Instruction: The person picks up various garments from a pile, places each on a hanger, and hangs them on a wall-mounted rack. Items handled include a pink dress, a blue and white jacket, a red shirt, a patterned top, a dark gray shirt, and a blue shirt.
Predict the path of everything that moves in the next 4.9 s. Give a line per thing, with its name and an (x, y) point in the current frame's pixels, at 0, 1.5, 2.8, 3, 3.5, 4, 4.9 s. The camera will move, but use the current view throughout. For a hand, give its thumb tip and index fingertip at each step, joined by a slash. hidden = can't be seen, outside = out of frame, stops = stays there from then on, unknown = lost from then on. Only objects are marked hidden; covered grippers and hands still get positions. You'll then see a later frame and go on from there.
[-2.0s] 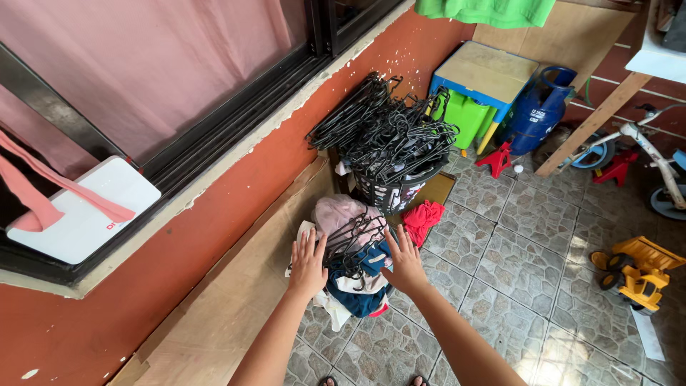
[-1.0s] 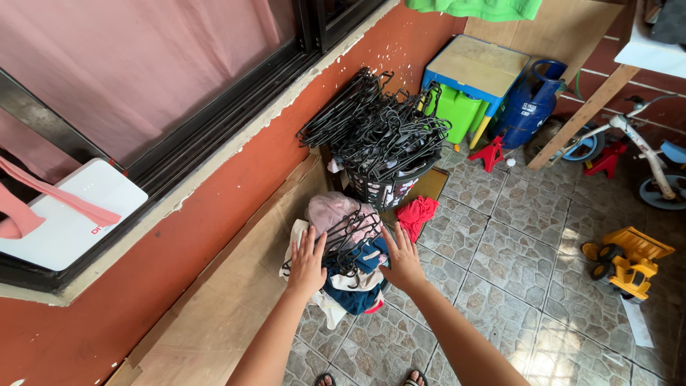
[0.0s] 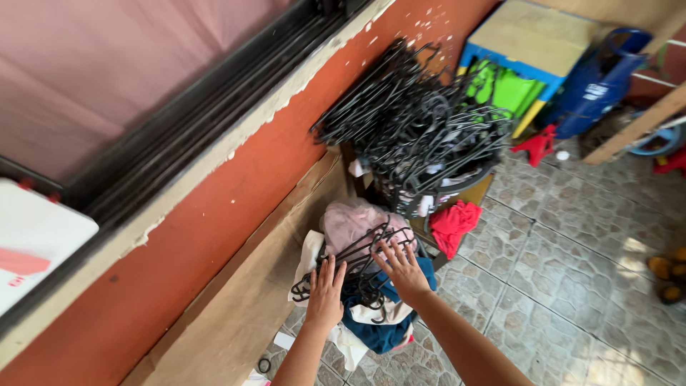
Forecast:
bunch of black hangers: (354, 265) (369, 241) (368, 97) (358, 99) (361, 95) hidden hidden
left hand: (339, 301)/(343, 262) (334, 278)/(326, 250) (350, 115)/(358, 89) (351, 127)/(362, 103) (362, 160)/(367, 126) (340, 266)/(354, 241) (366, 272)/(358, 229)
right hand: (396, 281)/(374, 253) (374, 249)/(378, 256) (371, 100)/(365, 101) (369, 106)/(363, 100) (369, 153)/(374, 135) (385, 271)/(391, 242) (366, 255)/(373, 234)

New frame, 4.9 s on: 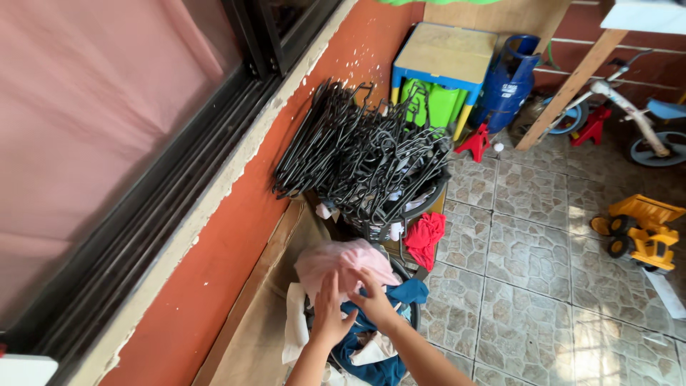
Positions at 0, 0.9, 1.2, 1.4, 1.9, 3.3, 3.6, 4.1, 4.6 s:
pink dress: (343, 268) (375, 263) (462, 308) (510, 322) (524, 324) (490, 283) (521, 296) (477, 300) (454, 301)
left hand: (354, 312)/(334, 271) (363, 239)/(348, 217) (408, 270)/(396, 261) (461, 295)/(444, 262) (505, 272)/(522, 277) (469, 226)/(455, 227) (519, 275)/(486, 239) (472, 228)/(475, 223) (418, 249)/(396, 233)
right hand: (349, 295)/(351, 271) (445, 275)/(439, 261) (566, 263)/(553, 244) (572, 282)/(571, 242) (549, 291)/(568, 240) (544, 237)/(534, 243) (553, 213)/(529, 213) (539, 266)/(551, 246) (513, 257)/(506, 263)

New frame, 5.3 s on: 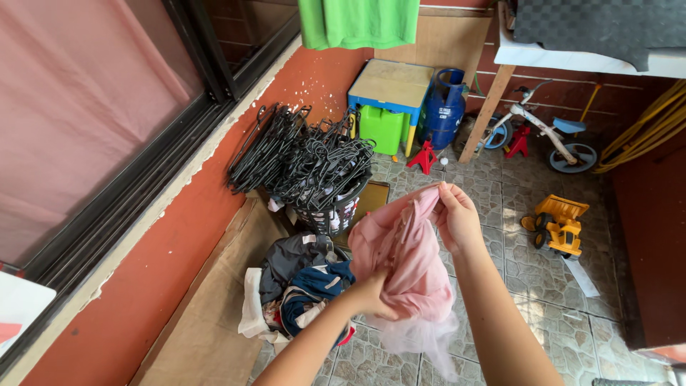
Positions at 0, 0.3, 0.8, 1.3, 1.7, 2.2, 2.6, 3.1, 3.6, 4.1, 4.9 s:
pink dress: (405, 263) (412, 258) (400, 280) (391, 271) (403, 265) (428, 253) (436, 285) (417, 278) (409, 248) (394, 273) (342, 244)
left hand: (399, 318)/(393, 261) (408, 272)/(403, 257) (409, 222)/(417, 207) (407, 214)/(403, 190) (377, 211)/(358, 185) (399, 203)/(388, 167) (436, 235)/(434, 233) (428, 226)/(422, 221) (402, 193)/(402, 189) (377, 217)/(379, 211) (309, 204)/(308, 189)
right hand: (445, 185)/(437, 189) (448, 189)/(439, 193) (437, 223)/(435, 218) (403, 257)/(400, 244) (439, 245)/(459, 212) (471, 210)/(478, 215) (443, 225)/(439, 217) (452, 234)/(445, 224) (440, 271)/(441, 256) (421, 216)/(415, 208) (347, 180)/(340, 163)

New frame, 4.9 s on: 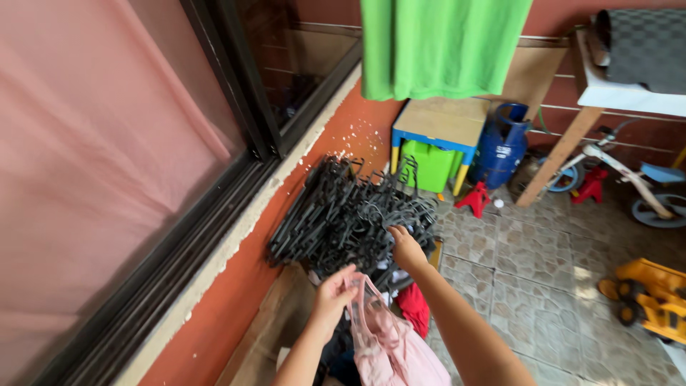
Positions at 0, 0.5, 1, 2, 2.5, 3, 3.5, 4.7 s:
pink dress: (394, 345) (395, 337) (413, 361) outside outside outside outside outside
single black hanger: hidden (398, 228) (459, 252) (562, 376) (597, 348) (566, 336) (629, 347) hidden
left hand: (355, 288)/(354, 267) (356, 285)/(354, 265) (393, 294)/(393, 273) (537, 369)/(543, 362) (570, 345)/(560, 329) (531, 335)/(530, 320) (584, 336)/(584, 323) outside
right hand: (396, 248)/(388, 228) (399, 243)/(398, 227) (479, 251)/(489, 245) (573, 382)/(576, 374) outside/(619, 374) (683, 356)/(656, 335) outside unknown

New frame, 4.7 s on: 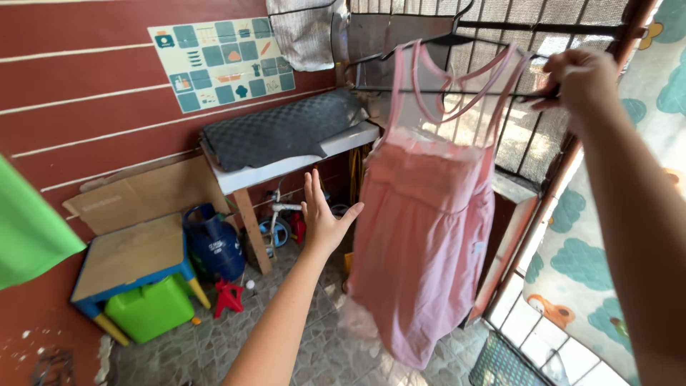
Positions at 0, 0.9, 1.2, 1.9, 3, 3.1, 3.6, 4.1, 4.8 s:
pink dress: (423, 231) (506, 42) (480, 67) (476, 95) (476, 95) (476, 95) (468, 107) (452, 117) hidden
left hand: (361, 205)/(312, 170) (425, 110)/(389, 84) (413, 121)/(378, 95) (439, 156)/(415, 122) (447, 163)/(441, 151) (447, 164)/(441, 152) (415, 189)/(413, 176) (364, 229)/(357, 215) outside
right hand: (557, 58)/(545, 68) outside outside (489, 48)/(529, 19) (457, 143)/(465, 138) (457, 143)/(463, 141) (428, 212)/(432, 214) (382, 271)/(380, 259) outside/(195, 371)

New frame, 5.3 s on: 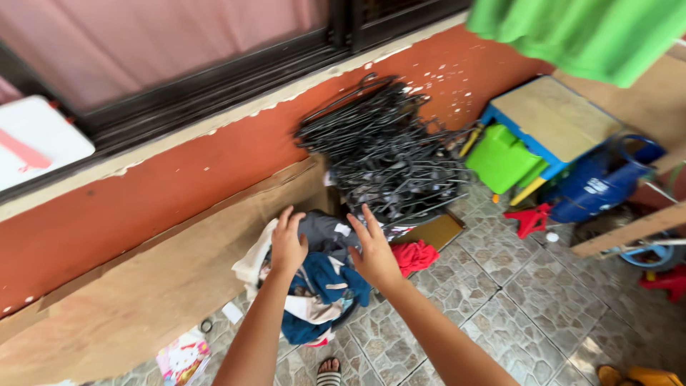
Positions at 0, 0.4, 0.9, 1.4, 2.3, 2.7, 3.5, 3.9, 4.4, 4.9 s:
blue and beige jacket: (319, 295) (319, 295) (320, 281) (298, 250) (454, 311) (509, 299) (448, 309) (382, 312) (311, 251) (277, 186)
left hand: (302, 236)/(302, 216) (295, 276)/(294, 253) (306, 271)/(304, 266) (288, 210)/(295, 199) (445, 281)/(456, 256) (419, 235)/(441, 245) (388, 289)/(390, 280) (344, 299)/(347, 281) (298, 187)/(303, 183) (287, 154)/(292, 153)
right hand: (352, 250)/(350, 216) (326, 279)/(324, 254) (315, 291)/(324, 271) (333, 254)/(335, 230) (487, 266)/(473, 261) (598, 250)/(587, 252) (511, 267)/(518, 271) (432, 292)/(438, 286) (369, 256)/(363, 249) (350, 122)/(357, 107)

